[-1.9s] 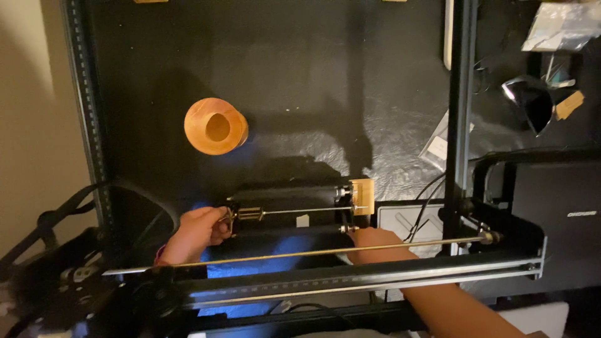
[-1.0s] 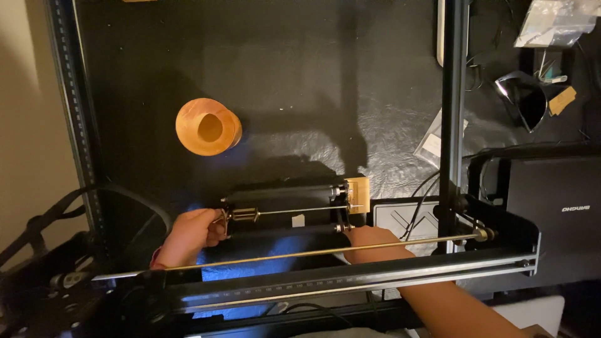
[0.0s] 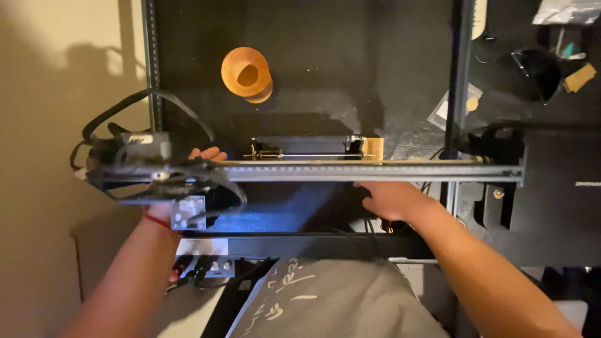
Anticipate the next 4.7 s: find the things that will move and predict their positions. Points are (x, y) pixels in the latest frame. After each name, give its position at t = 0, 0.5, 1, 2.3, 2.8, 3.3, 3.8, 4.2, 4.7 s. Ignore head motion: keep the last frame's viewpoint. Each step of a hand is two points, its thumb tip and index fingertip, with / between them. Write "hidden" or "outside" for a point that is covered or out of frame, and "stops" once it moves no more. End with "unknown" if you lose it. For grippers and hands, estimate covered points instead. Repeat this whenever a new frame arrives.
wooden cup: (247, 74) (247, 74) (247, 74) (247, 74) (247, 74) (249, 77) (250, 80) (241, 92) (275, 309)
laser head with fan: (164, 183) (181, 184) (180, 168) (311, 123) (310, 106) (307, 44) (313, 46) stops
small green bubble level: hidden hidden hidden (398, 238) (394, 231) (432, 265) (451, 303) (457, 321) hidden
left hand: (211, 159)/(225, 157) (200, 229)/(198, 200) (209, 206)/(190, 206) (302, 163)/(282, 158) (295, 148)/(275, 148) (285, 90)/(276, 73) (272, 109)/(244, 74) (258, 122)/(249, 90) outside/(294, 290)
right hand: (367, 201)/(364, 193) (428, 240)/(415, 234) (423, 277)/(408, 273) (394, 245)/(386, 226) (396, 241)/(392, 215) (432, 274)/(431, 253) (450, 310)/(451, 291) (444, 330)/(442, 318) outside/(360, 279)

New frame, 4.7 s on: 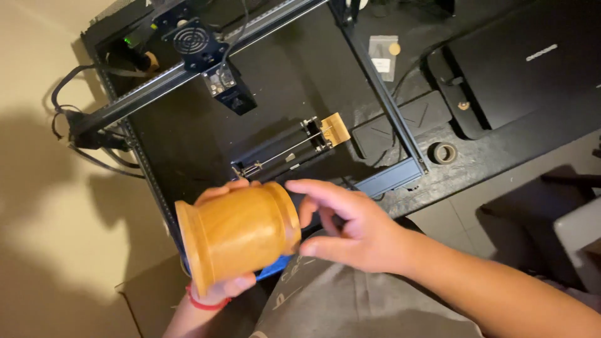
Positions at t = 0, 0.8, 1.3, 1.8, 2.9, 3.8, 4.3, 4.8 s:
wooden cup: (239, 235) (263, 230) (250, 231) (282, 258) (299, 192) (286, 150) (280, 152) (273, 156)
left hand: (255, 298)/(230, 202) (247, 321)/(297, 250) (230, 267)/(271, 195) (299, 307)/(264, 217) (299, 238)/(276, 161) (239, 200)/(227, 166) (247, 194)/(236, 164) (250, 194)/(234, 162)
right hand: (305, 251)/(293, 187) (322, 290)/(308, 187) (322, 239)/(312, 197) (353, 239)/(319, 246) (319, 182)/(303, 172) (296, 138)/(301, 149) (290, 139)/(294, 150) (281, 143)/(286, 153)

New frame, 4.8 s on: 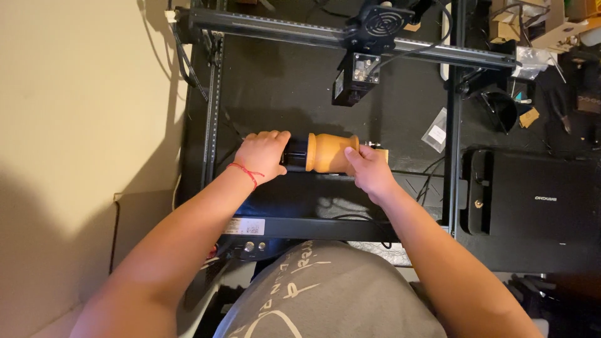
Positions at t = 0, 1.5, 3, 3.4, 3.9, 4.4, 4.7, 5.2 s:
left hand: (282, 172)/(285, 136) (327, 177)/(346, 138) (320, 169)/(324, 134) (320, 168)/(323, 133) (321, 167)/(325, 132) (284, 173)/(284, 135) (277, 171)/(281, 138) (285, 172)/(285, 135)
right hand: (350, 148)/(346, 158) (403, 195)/(393, 185) (406, 193)/(398, 180) (407, 193)/(399, 180) (408, 192)/(402, 179) (438, 233)/(440, 220) (434, 233)/(434, 221) (424, 238)/(423, 226)

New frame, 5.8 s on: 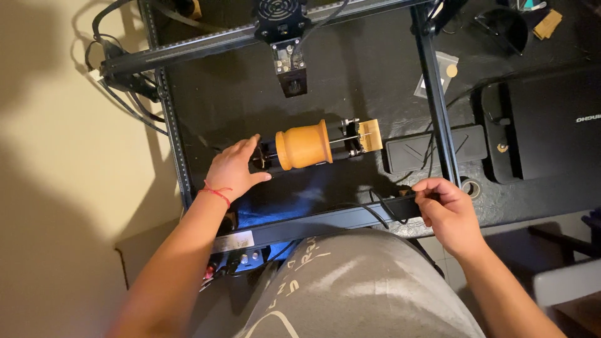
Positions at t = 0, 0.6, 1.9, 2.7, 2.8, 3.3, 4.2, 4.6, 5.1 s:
left hand: (268, 177)/(256, 136) (265, 199)/(262, 175) (263, 180)/(268, 164) (246, 158)/(260, 153) (246, 152)/(259, 145) (253, 149)/(263, 141) (269, 137)/(262, 142) (273, 137)/(267, 143) (271, 138)/(271, 140)

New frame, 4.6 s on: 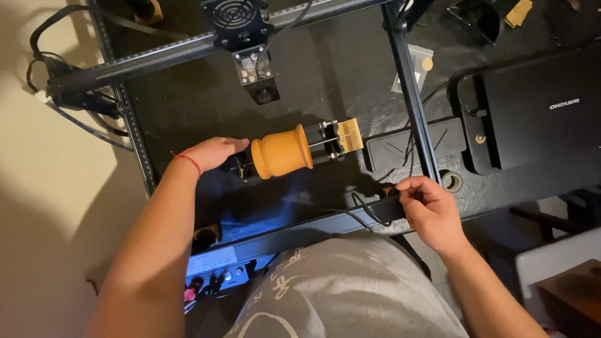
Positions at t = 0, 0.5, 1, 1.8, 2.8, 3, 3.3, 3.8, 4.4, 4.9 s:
left hand: (248, 145)/(243, 151) (245, 146)/(246, 146) (247, 146)/(249, 143) (247, 148)/(246, 144) (251, 150)/(247, 143) (250, 149)/(246, 143) (247, 152)/(244, 146) (239, 147)/(246, 144) (258, 147)/(253, 140) (249, 141)/(252, 134)
right hand: (406, 202)/(399, 188) (406, 201)/(399, 188) (405, 200)/(398, 186) (404, 201)/(397, 187) (406, 200)/(398, 186) (406, 198)/(399, 187) (410, 200)/(398, 188) (409, 196)/(400, 188) (301, 171)/(311, 168) (303, 175)/(309, 169)

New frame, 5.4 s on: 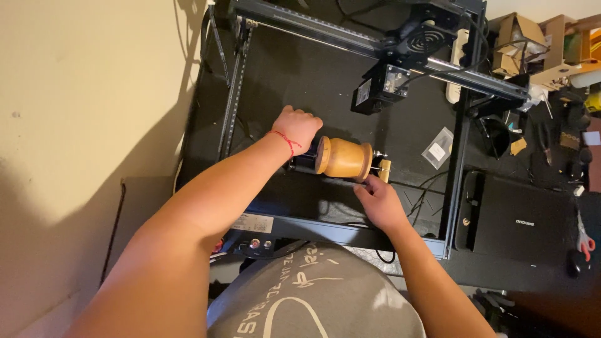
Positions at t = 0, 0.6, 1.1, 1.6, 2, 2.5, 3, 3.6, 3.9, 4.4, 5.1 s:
small green bubble level: hidden hidden (395, 186) (355, 158) (355, 157) (357, 157) (356, 157) (357, 157) (357, 157) (358, 157) (385, 161)
black rotary roller attachment: (337, 162) (342, 163) (459, 172) stops
left hand: (305, 141)/(311, 132) (307, 136)/(303, 138) (321, 146)/(327, 136) (344, 161)/(347, 155) (343, 160)/(346, 153) (343, 164)/(350, 148) (344, 164)/(350, 151) (346, 162)/(349, 153) (343, 164)/(347, 152) (344, 161)/(347, 153) (323, 142)/(325, 130)
right hand: (356, 188)/(357, 184) (361, 190)/(359, 187) (392, 192)/(391, 178) (372, 171)/(386, 149) (407, 213)/(407, 202) (410, 215)/(411, 205) (408, 215)/(408, 205) (405, 215)/(404, 205) (404, 216)/(402, 205) (403, 217)/(402, 207) (400, 218)/(396, 208)

